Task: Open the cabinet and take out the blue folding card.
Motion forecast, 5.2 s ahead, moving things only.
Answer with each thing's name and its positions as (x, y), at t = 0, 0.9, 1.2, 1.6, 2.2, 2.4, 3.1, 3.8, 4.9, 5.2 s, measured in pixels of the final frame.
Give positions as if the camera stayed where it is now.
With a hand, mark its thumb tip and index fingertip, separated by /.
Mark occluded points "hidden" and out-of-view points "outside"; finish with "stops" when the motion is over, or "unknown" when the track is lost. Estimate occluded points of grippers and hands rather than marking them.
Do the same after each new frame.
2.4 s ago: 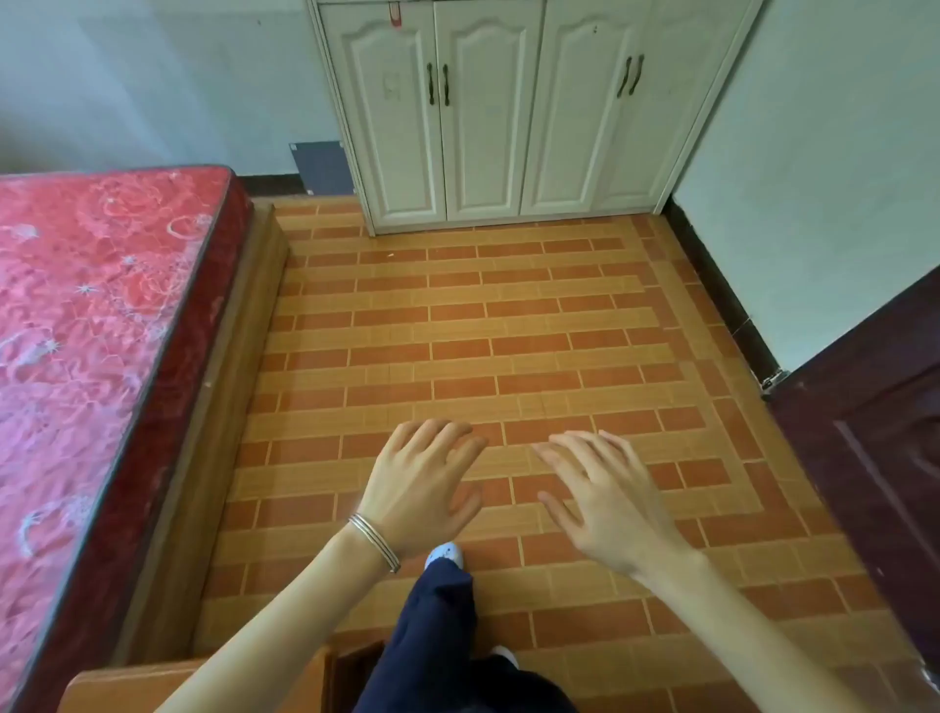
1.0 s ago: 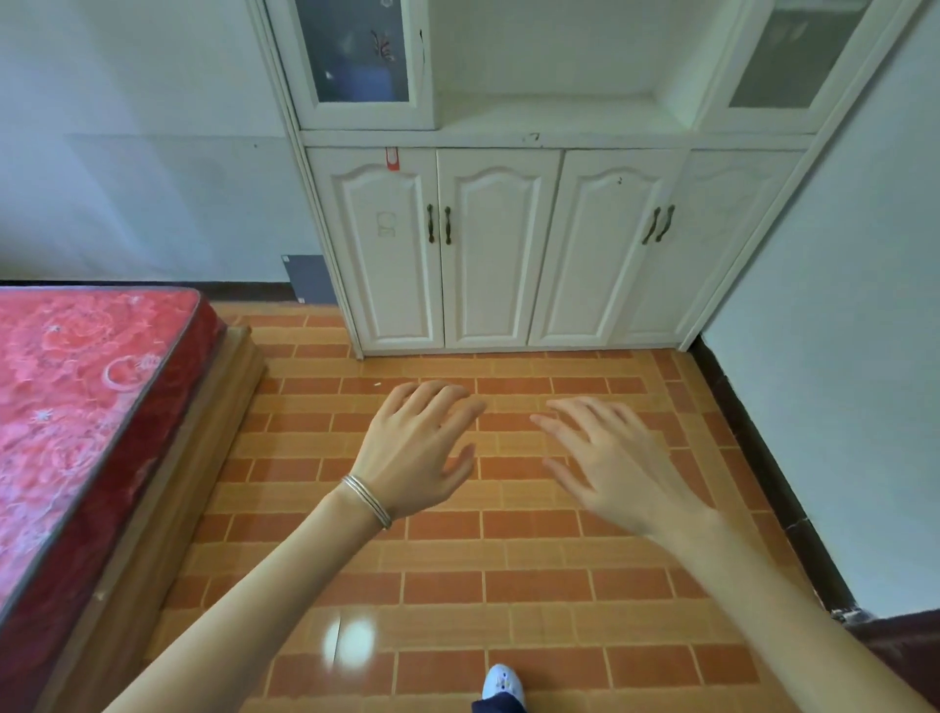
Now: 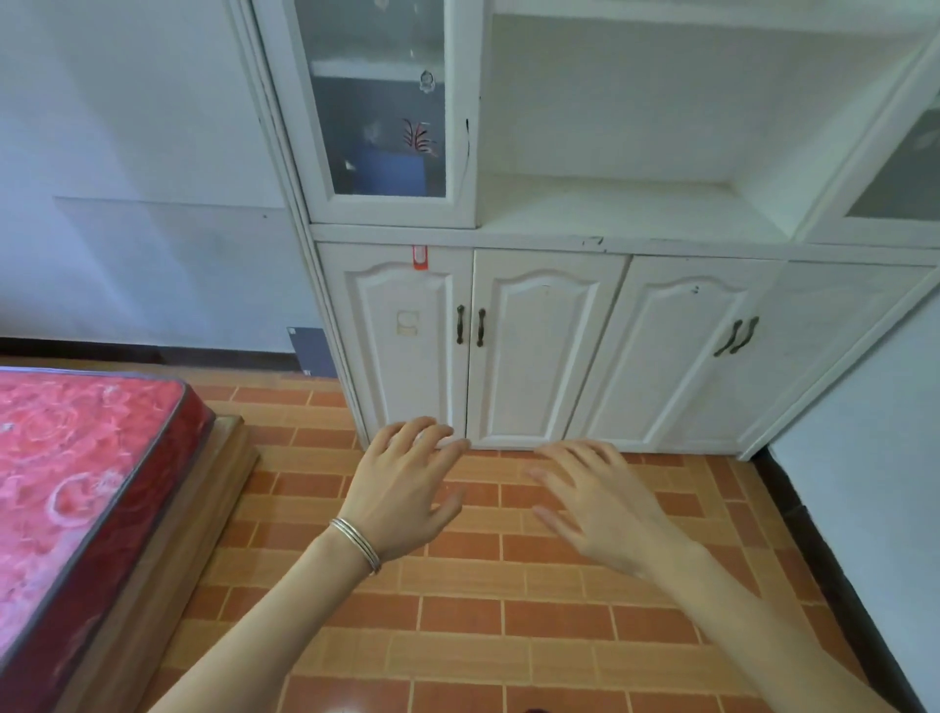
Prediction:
white glass-paned cabinet door with stickers: (379, 96) (379, 96) (379, 96) (379, 96) (373, 31) (378, 33) (363, 32) outside (179, 9) (185, 24)
left hand: (462, 489)/(458, 454) (502, 217)/(496, 206) (492, 178)/(488, 168) (474, 136)/(480, 119) (472, 132)/(478, 117) (475, 137)/(476, 123) (455, 175)/(448, 158) (324, 221)/(327, 204) (215, 230)/(204, 220) (272, 239)/(267, 216)
right hand: (533, 504)/(532, 475) (547, 245)/(543, 239) (531, 201)/(527, 194) (512, 169)/(509, 162) (508, 163)/(501, 159) (511, 165)/(502, 162) (484, 197)/(474, 189) (399, 225)/(390, 213) (333, 224)/(322, 210) (363, 218)/(354, 206)

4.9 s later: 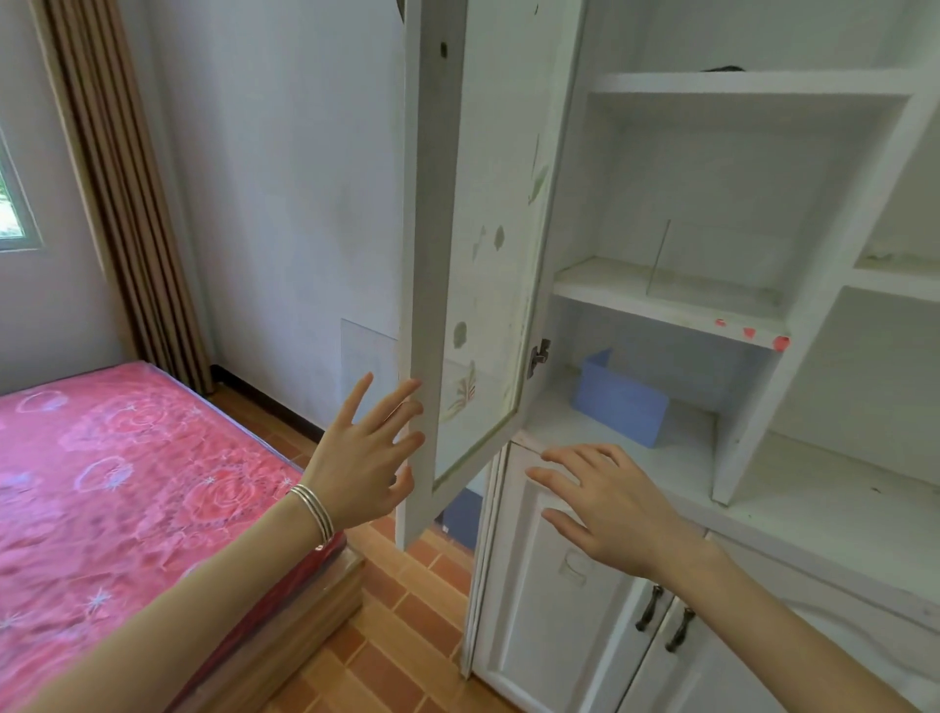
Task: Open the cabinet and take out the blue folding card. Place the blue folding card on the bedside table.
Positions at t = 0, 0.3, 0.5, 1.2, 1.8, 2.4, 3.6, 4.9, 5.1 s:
blue L-shaped folding card: (618, 401) (618, 401) (618, 401) (618, 401) (618, 401) (628, 410) (576, 612) hidden hidden
left hand: (411, 466)/(407, 444) (466, 491)/(473, 461) (514, 483)/(522, 460) (611, 414)/(613, 403) (590, 401)/(595, 391) (595, 401)/(609, 383) (567, 670)/(558, 606) unknown
right hand: (546, 508)/(539, 475) (589, 511)/(580, 481) (639, 506)/(622, 478) (684, 441)/(674, 414) (663, 422)/(655, 398) (668, 416)/(660, 409) (627, 544)/(621, 546) unknown

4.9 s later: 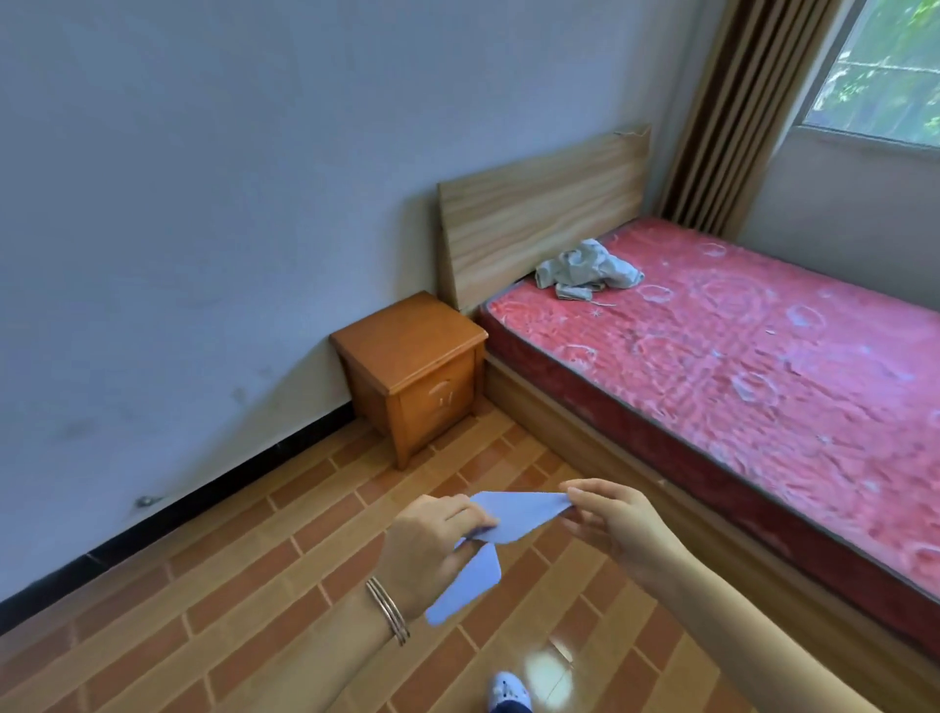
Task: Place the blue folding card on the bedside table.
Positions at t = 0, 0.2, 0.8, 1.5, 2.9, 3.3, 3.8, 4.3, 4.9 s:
blue L-shaped folding card: (492, 537) (484, 483) (462, 369) (440, 278) (430, 293) (430, 301) (422, 307) (412, 290) (411, 285)
left hand: (480, 532)/(495, 523) (478, 449)/(481, 448) (461, 340)/(460, 334) (417, 251)/(420, 250) (410, 286)/(413, 279) (423, 324)/(414, 320) (424, 330)/(413, 329) stops
right hand: (565, 495)/(556, 496) (544, 405)/(540, 419) (503, 325)/(498, 320) (455, 251)/(453, 253) (438, 275)/(435, 275) (450, 306)/(448, 299) (444, 331)/(436, 323) (429, 315)/(422, 307) (425, 305)/(418, 300)

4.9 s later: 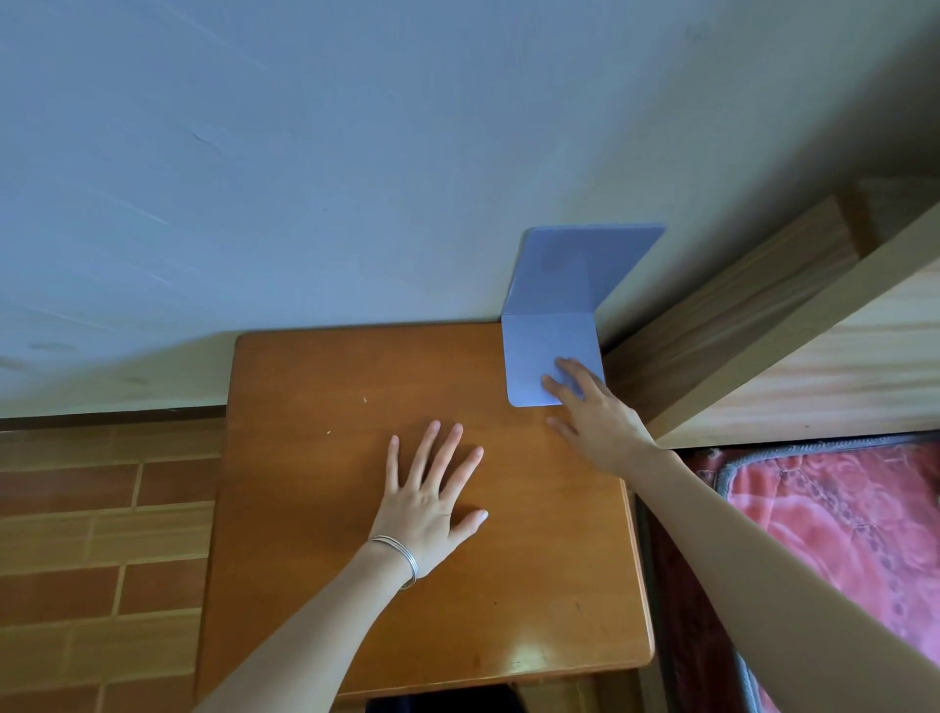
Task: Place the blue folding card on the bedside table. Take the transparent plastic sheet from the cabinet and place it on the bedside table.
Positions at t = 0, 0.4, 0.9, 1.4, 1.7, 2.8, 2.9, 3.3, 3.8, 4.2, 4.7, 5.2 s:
left hand: (481, 508)/(471, 451) (476, 507)/(470, 453) (625, 400)/(624, 350) unknown
right hand: (548, 410)/(545, 368) (547, 407)/(544, 354) (766, 459)/(740, 386) unknown

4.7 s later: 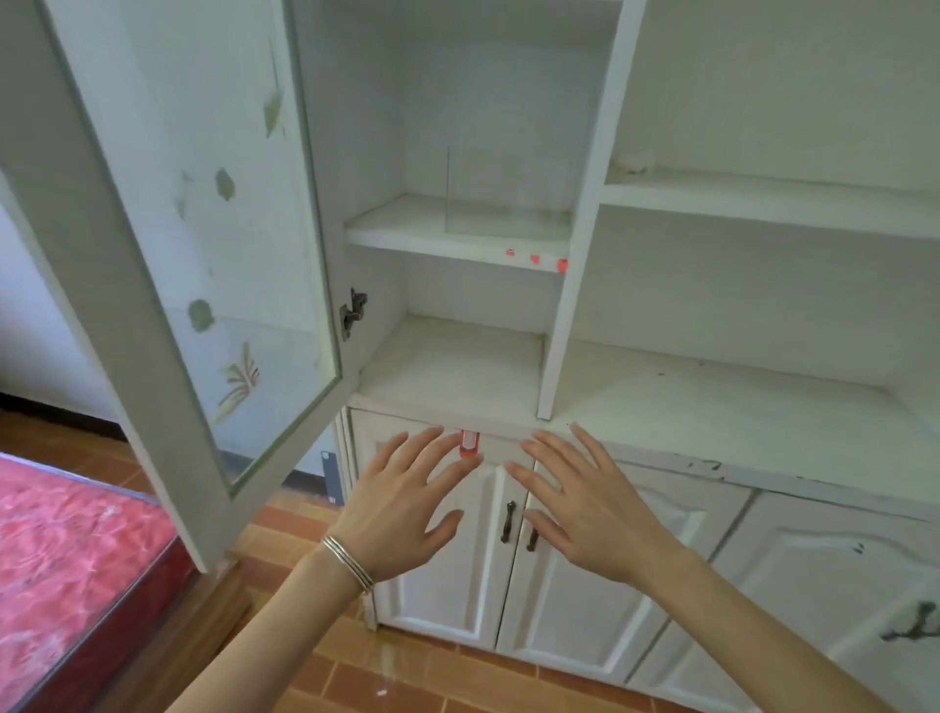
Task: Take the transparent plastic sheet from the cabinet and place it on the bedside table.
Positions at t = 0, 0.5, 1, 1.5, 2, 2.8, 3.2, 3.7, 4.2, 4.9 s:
transparent L-shaped plastic sheet: (508, 196) (508, 196) (508, 196) (503, 197) (474, 205) (474, 314) (346, 546) hidden hidden hidden
left hand: (460, 512)/(471, 457) (462, 263)/(470, 226) (471, 180)/(478, 141) (464, 169)/(484, 156) (430, 179)/(450, 167) (450, 326)/(455, 291) (341, 601)/(347, 568) unknown
right hand: (526, 504)/(516, 461) (517, 285)/(518, 264) (535, 239)/(534, 218) (541, 218)/(533, 194) (529, 198)/(522, 164) (507, 288)/(503, 271) (391, 457)/(369, 455) unknown

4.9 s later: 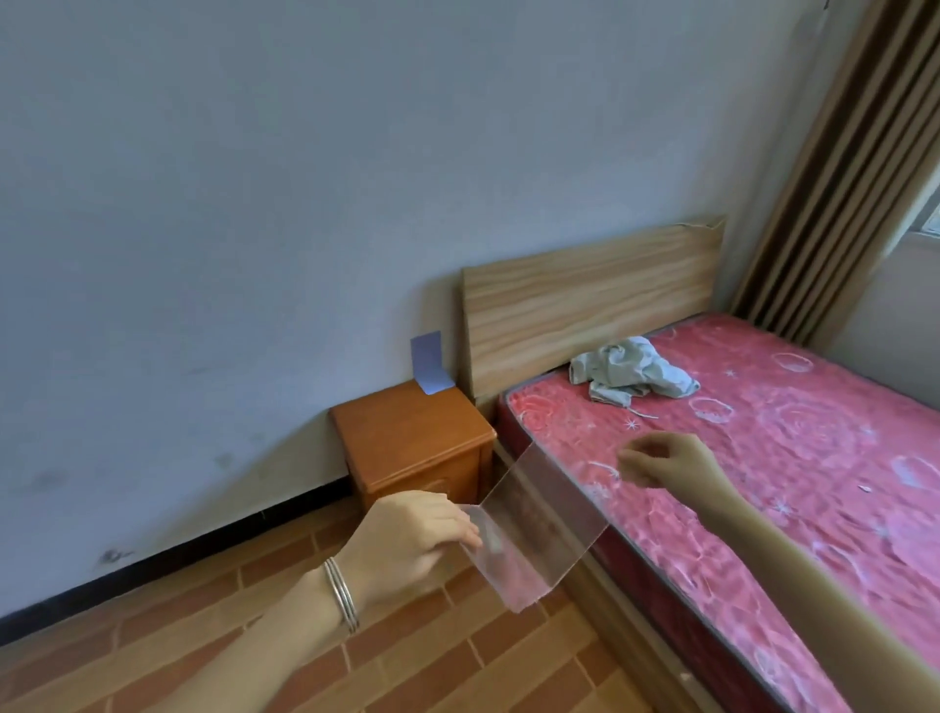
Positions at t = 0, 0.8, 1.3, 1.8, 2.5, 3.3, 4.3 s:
transparent L-shaped plastic sheet: (540, 522) (413, 365) (411, 339) (409, 354) (401, 376) (399, 378) (395, 383)
left hand: (459, 537)/(479, 546) (374, 390)/(379, 383) (388, 386)/(387, 371) (389, 410)/(382, 399) (399, 423)/(387, 423) stops
right hand: (618, 455)/(617, 459) (454, 320)/(448, 314) (423, 308)/(419, 305) (412, 335)/(406, 336) (408, 355)/(404, 349) (404, 404)/(400, 397) (416, 399)/(412, 393)

